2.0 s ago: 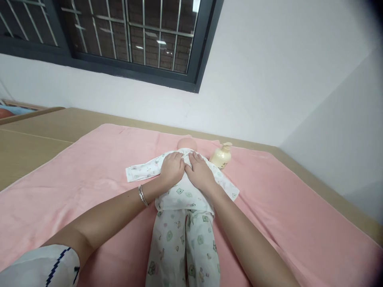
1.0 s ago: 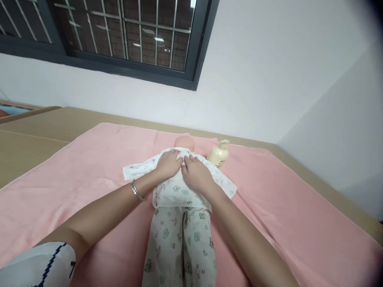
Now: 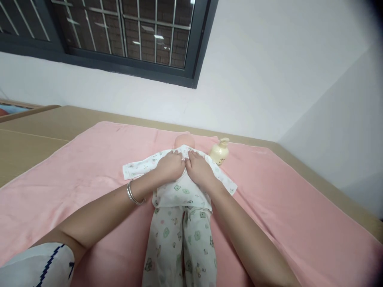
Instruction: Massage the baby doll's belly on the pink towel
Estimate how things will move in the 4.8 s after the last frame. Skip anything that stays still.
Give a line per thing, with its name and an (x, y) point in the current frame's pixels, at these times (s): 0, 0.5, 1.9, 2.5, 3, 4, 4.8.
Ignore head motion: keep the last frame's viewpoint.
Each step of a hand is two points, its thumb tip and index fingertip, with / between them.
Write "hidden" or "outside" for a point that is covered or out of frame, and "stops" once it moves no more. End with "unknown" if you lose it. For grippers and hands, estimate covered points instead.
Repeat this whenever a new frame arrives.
left hand: (183, 159)/(182, 160) (185, 165)/(185, 158) (181, 157)/(182, 162) (182, 157)/(184, 155) (178, 157)/(180, 151) stops
right hand: (186, 159)/(187, 153) (188, 157)/(187, 152) (186, 162)/(182, 161) (187, 161)/(186, 162) (193, 156)/(190, 153) (185, 158)/(184, 151) (184, 159)/(187, 153)

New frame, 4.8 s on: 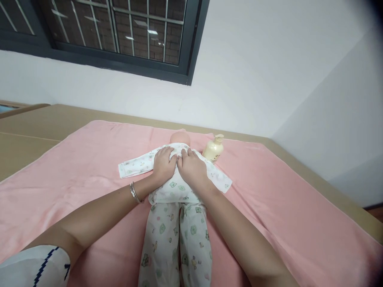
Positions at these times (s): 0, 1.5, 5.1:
left hand: (174, 154)/(175, 149) (191, 146)/(202, 152) (180, 144)/(187, 139)
right hand: (179, 156)/(182, 150) (213, 146)/(216, 134) (143, 218)/(176, 161)

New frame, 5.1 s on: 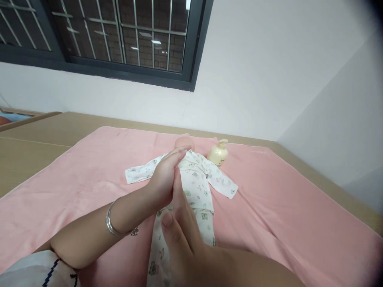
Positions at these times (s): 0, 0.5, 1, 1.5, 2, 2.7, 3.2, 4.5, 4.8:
left hand: (186, 150)/(192, 146) (181, 145)/(188, 140) (176, 141)/(185, 141) (180, 158)/(183, 155) (177, 161)/(179, 155) (176, 160)/(180, 157) (177, 160)/(180, 157) (182, 161)/(181, 155) (184, 165)/(184, 157)
right hand: (152, 224)/(183, 169) (164, 196)/(179, 160) (179, 193)/(186, 160) (188, 164)/(182, 147) (185, 162)/(184, 153) (180, 169)/(176, 157) (181, 167)/(177, 158) (187, 162)/(186, 157) (189, 160)/(189, 152)

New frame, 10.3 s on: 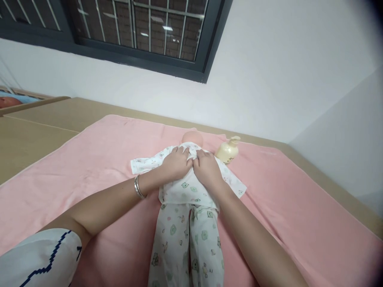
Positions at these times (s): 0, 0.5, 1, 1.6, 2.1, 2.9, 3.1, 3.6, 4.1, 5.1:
left hand: (190, 157)/(188, 149) (192, 164)/(192, 155) (189, 156)/(188, 148) (187, 156)/(187, 149) (193, 154)/(194, 148) (216, 130)/(225, 138) (208, 125)/(226, 131) unknown
right hand: (196, 158)/(194, 154) (198, 157)/(196, 150) (199, 153)/(198, 143) (193, 156)/(190, 147) (201, 153)/(200, 145) (233, 149)/(228, 137) (221, 147)/(215, 134) (208, 147)/(207, 131) (186, 157)/(184, 140) (189, 157)/(186, 148)

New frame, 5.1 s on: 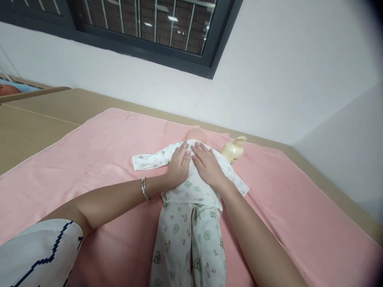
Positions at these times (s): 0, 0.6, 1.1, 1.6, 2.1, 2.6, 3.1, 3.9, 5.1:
left hand: (188, 151)/(189, 140) (190, 154)/(189, 143) (192, 153)/(188, 144) (193, 154)/(192, 145) (195, 156)/(195, 150) (193, 155)/(193, 148) (194, 153)/(194, 149) (194, 152)/(194, 152) (193, 156)/(192, 148)
right hand: (194, 156)/(190, 147) (198, 153)/(201, 144) (201, 156)/(199, 154) (200, 159)/(201, 152) (202, 155)/(201, 148) (198, 154)/(200, 144) (200, 157)/(197, 151) (201, 155)/(198, 149) (198, 155)/(201, 145)

